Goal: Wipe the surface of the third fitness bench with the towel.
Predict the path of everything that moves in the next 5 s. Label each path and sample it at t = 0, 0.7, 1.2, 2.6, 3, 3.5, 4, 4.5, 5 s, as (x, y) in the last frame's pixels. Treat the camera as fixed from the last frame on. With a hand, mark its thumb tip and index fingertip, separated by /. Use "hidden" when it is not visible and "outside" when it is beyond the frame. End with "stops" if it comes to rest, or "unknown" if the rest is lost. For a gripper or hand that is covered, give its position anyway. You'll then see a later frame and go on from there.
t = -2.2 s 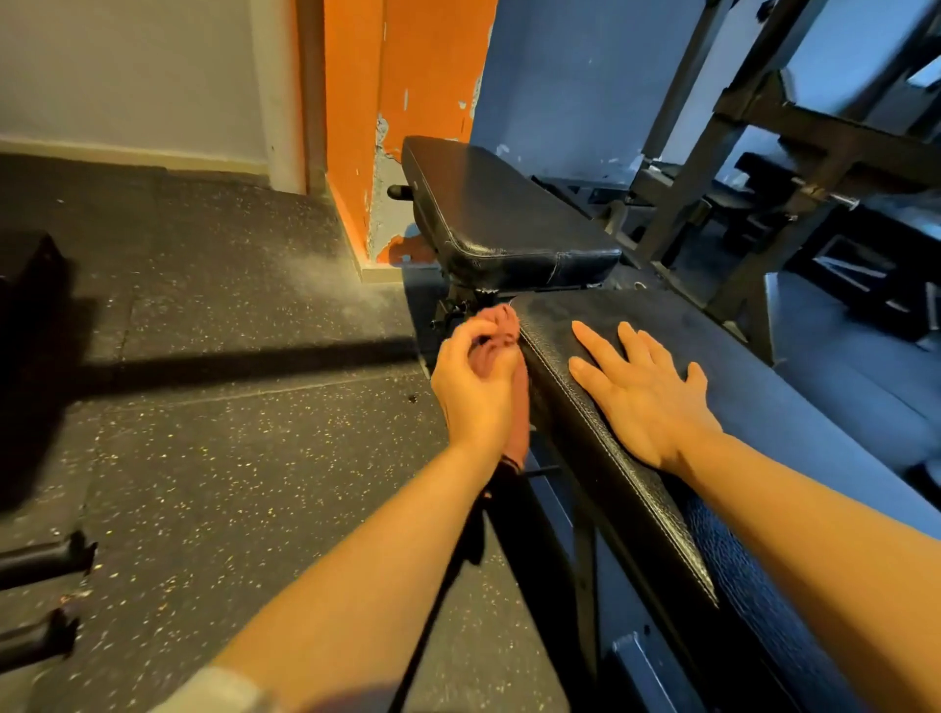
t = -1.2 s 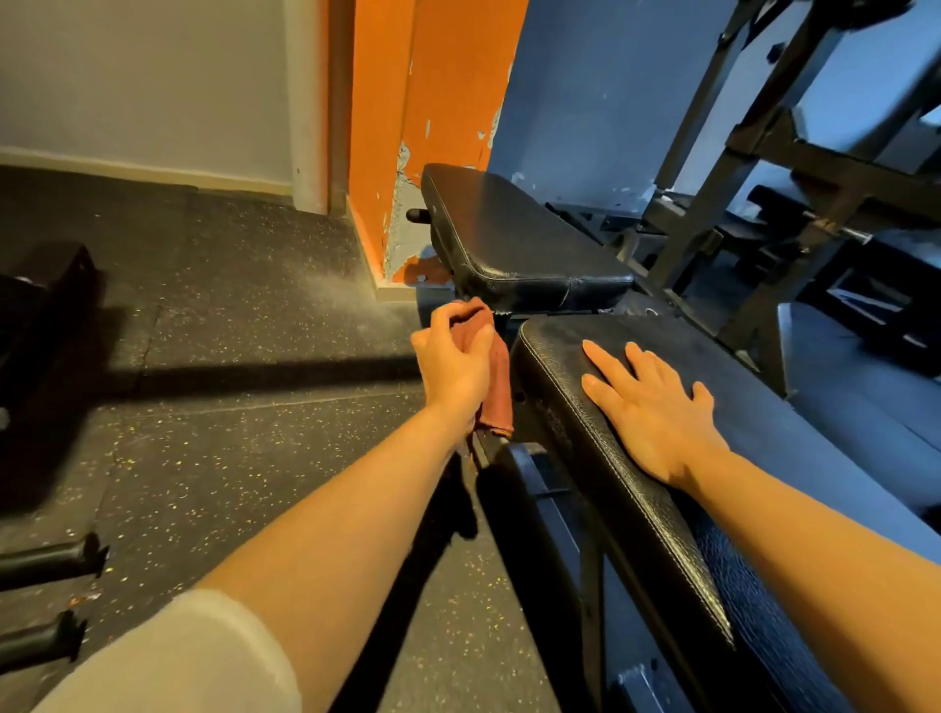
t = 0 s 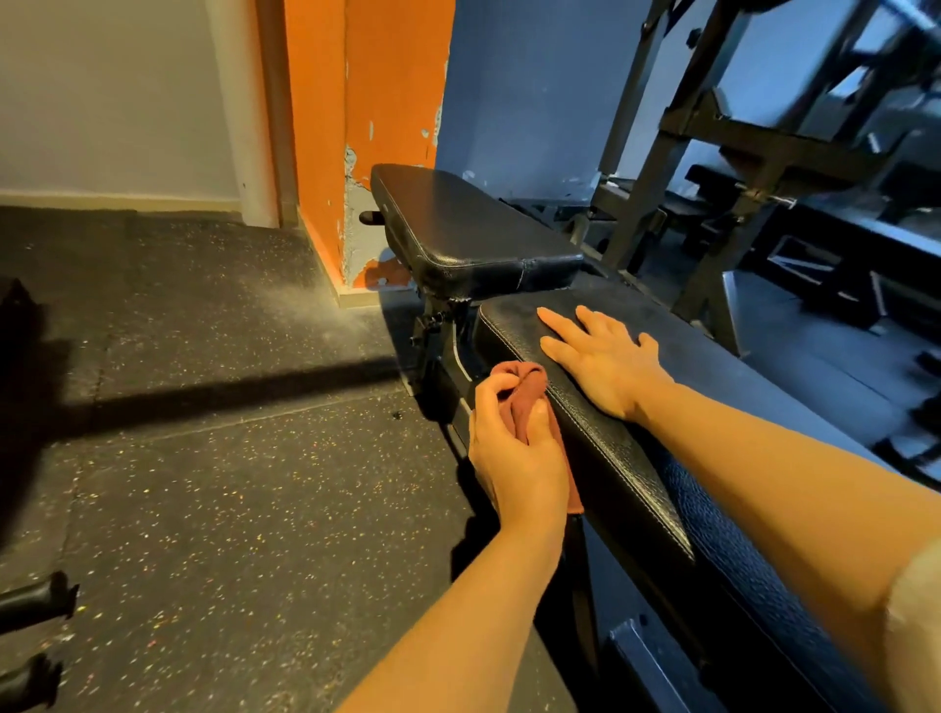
reddish-brown towel: (526, 404) (568, 472) outside (824, 614) (792, 485) (630, 400) (567, 363) (541, 310) (514, 288)
left hand: (536, 406)/(524, 379) (559, 437)/(550, 418) outside (841, 689)/(743, 530) (832, 707)/(745, 562) (598, 448)/(580, 368) (545, 402)/(515, 323) (553, 422)/(511, 345) (513, 369)/(496, 351)
right hand: (547, 343)/(544, 309) (630, 437)/(597, 380) outside (833, 697)/(768, 577) (765, 518)/(742, 449) (598, 451)/(607, 387) (548, 412)/(545, 365) (527, 336)/(509, 319) (489, 321)/(476, 280)

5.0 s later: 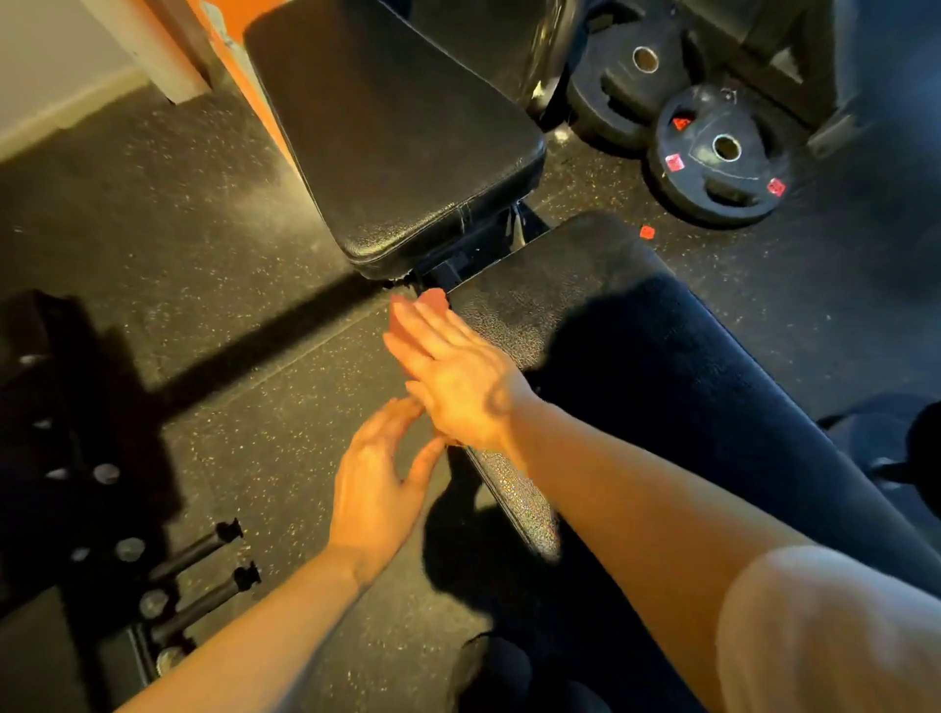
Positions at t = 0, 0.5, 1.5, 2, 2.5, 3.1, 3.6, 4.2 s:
reddish-brown towel: (431, 312) (434, 374) (361, 288) (342, 271) (358, 269) (369, 276) (362, 286) (326, 273)
left hand: (437, 438)/(424, 404) (415, 431)/(421, 404) (356, 273)/(333, 266) (379, 273)/(350, 255) (378, 260)/(334, 254) (388, 274)/(338, 261) (377, 281)/(337, 263) (327, 266)/(304, 247)
right hand: (409, 374)/(386, 319) (443, 436)/(407, 384) (421, 265)/(409, 203) (412, 265)/(399, 197) (408, 262)/(399, 199) (367, 186)/(370, 134) (364, 188)/(370, 135) (372, 209)/(324, 144)

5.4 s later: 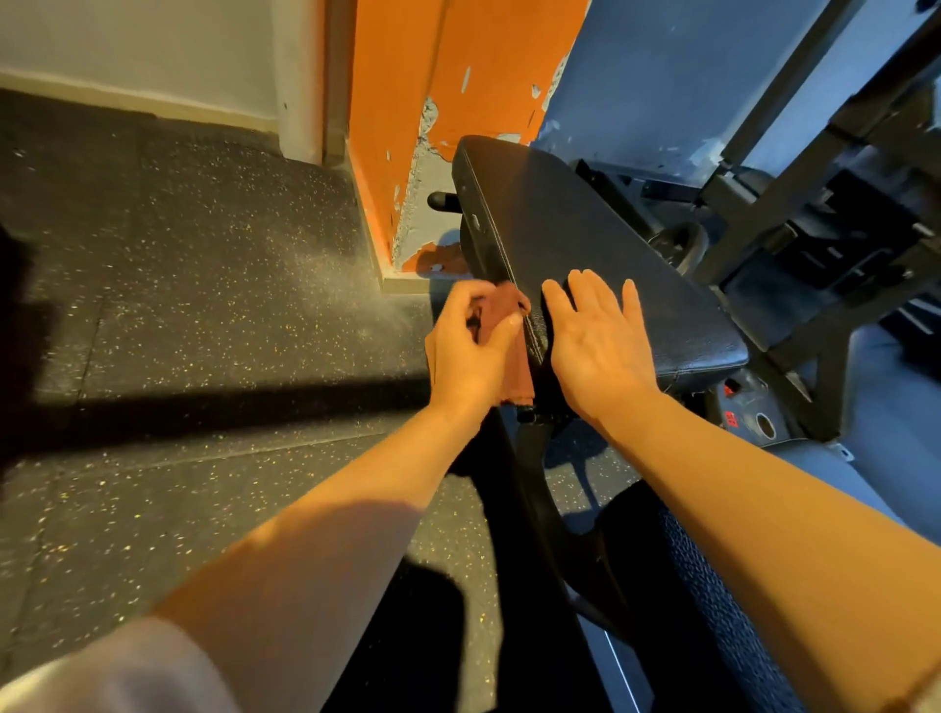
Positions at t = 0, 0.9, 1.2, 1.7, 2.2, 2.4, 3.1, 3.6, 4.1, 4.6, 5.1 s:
reddish-brown towel: (509, 338) (518, 380) (507, 351) (525, 365) (508, 366) (468, 321) (485, 300) (470, 233) (463, 222) (460, 224) (455, 219)
left hand: (515, 318)/(501, 291) (525, 357)/(516, 327) (517, 343)/(514, 309) (521, 343)/(512, 312) (499, 359)/(497, 324) (459, 311)/(452, 277) (491, 285)/(488, 262) (478, 226)/(469, 210) (467, 212)/(459, 198) (466, 213)/(457, 200) (464, 205)/(451, 192)
right hand: (563, 322)/(553, 270) (567, 326)/(552, 279) (567, 326)/(551, 275) (563, 324)/(554, 274) (557, 336)/(552, 279) (566, 309)/(551, 262) (507, 246)/(503, 212) (502, 236)/(500, 202) (497, 227)/(496, 195) (495, 216)/(493, 187) (496, 212)/(493, 184)

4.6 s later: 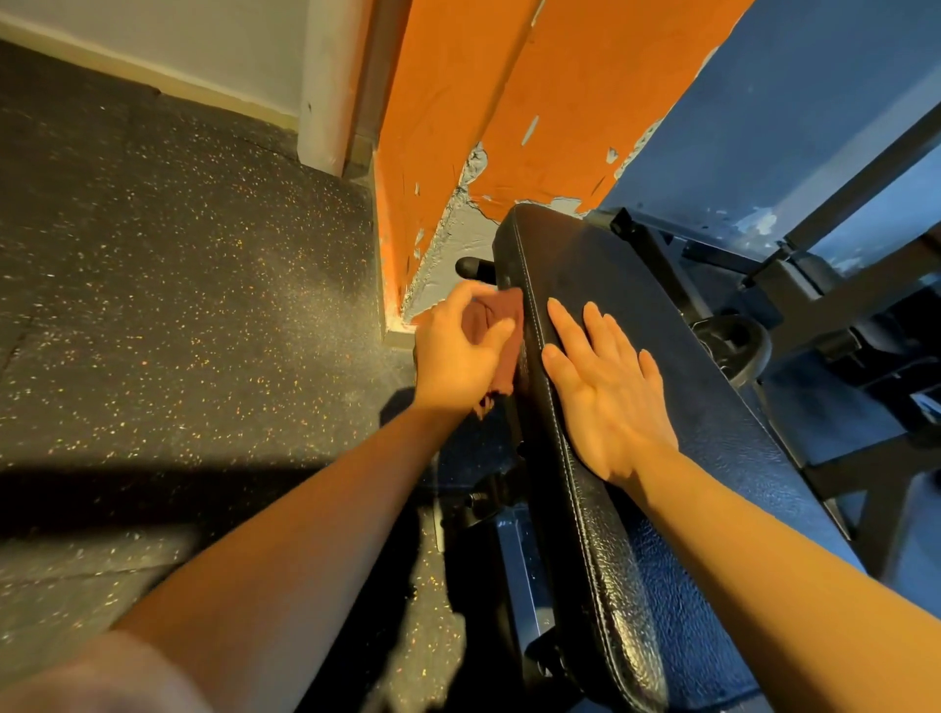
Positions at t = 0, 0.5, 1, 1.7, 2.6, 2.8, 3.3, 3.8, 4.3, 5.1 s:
reddish-brown towel: (498, 334) (492, 324) (506, 382) (490, 313) (491, 344) (487, 263) (487, 242) (482, 249) (486, 267) (494, 309)
left hand: (509, 322)/(500, 301) (507, 308)/(493, 288) (524, 390)/(515, 341) (492, 319)/(501, 282) (497, 358)/(505, 321) (493, 275)/(483, 232) (486, 260)/(493, 214) (480, 252)/(493, 211) (501, 274)/(505, 243) (510, 323)/(499, 263)
right hand: (552, 347)/(554, 297) (553, 337)/(554, 291) (555, 334)/(554, 287) (553, 331)/(552, 285) (552, 326)/(551, 280) (553, 325)/(553, 280) (556, 314)/(551, 269) (558, 312)/(552, 266) (557, 307)/(553, 262) (559, 299)/(555, 255)

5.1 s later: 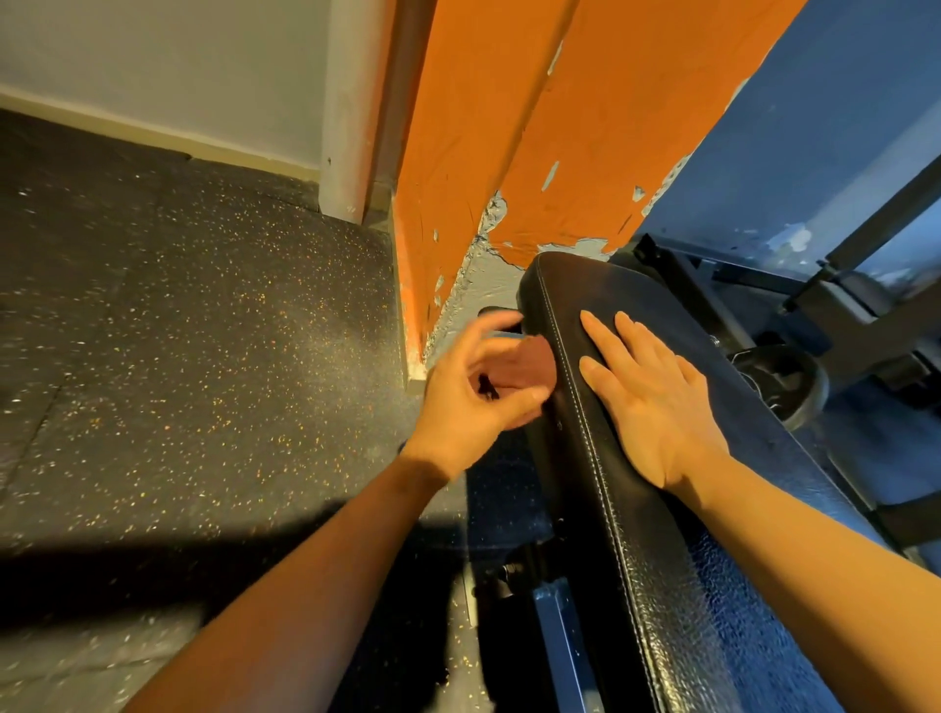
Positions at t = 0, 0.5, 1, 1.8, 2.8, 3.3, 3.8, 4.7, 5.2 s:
reddish-brown towel: (522, 372) (524, 349) (524, 340) (508, 445) (555, 483) (779, 654) (915, 701) (667, 397) (629, 315)
left hand: (540, 387)/(525, 322) (537, 361)/(545, 323) (523, 321)/(530, 301) (530, 448)/(534, 410) (567, 486)/(597, 470) (727, 581)/(790, 500) (831, 588)/(856, 568) (601, 418)/(542, 363) (608, 421)/(553, 360)
right hand: (595, 363)/(586, 308) (588, 355)/(587, 308) (591, 355)/(587, 306) (592, 342)/(589, 296) (674, 672)/(648, 514) outside/(930, 512) outside (655, 420)/(643, 366) (633, 335)/(619, 290)

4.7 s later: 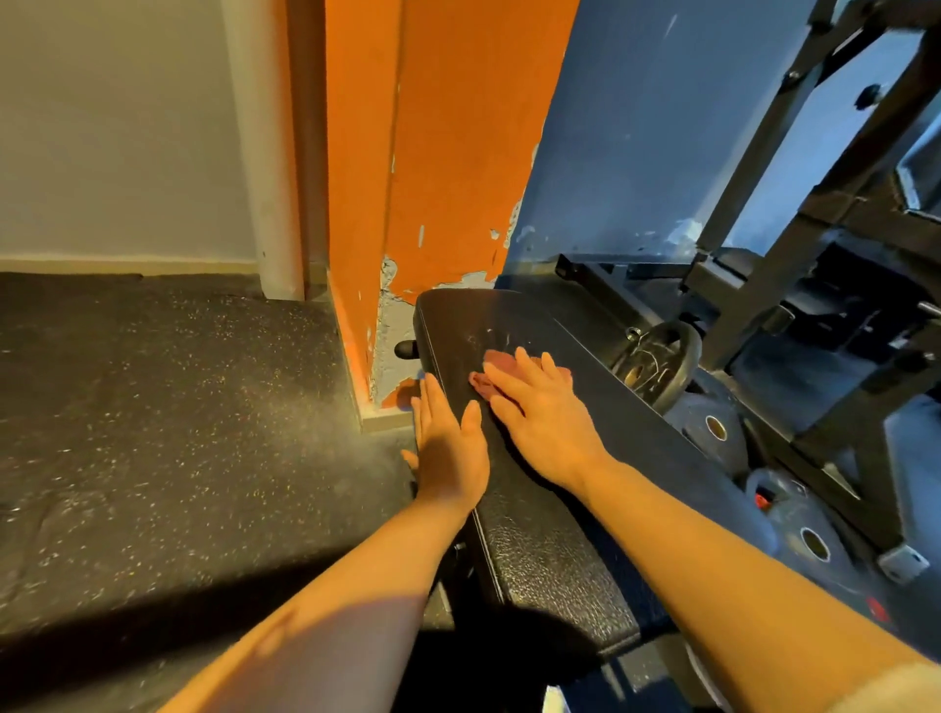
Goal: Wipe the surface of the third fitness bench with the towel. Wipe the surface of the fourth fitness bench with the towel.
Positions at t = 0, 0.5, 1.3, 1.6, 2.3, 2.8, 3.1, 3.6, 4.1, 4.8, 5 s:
reddish-brown towel: (504, 373) (484, 325) (525, 380) (467, 375) (526, 587) (560, 551) (534, 687) hidden hidden hidden hidden
left hand: (467, 400)/(422, 372) (468, 400)/(431, 368) (464, 400)/(435, 368) (459, 395)/(433, 371) (479, 569)/(478, 519) (527, 629)/(490, 539) outside/(530, 621) unknown
right hand: (497, 390)/(487, 357) (488, 339)/(475, 309) (561, 393)/(505, 368) (483, 387)/(447, 361) (596, 614)/(514, 558) (589, 588)/(535, 520) outside/(506, 640) unknown

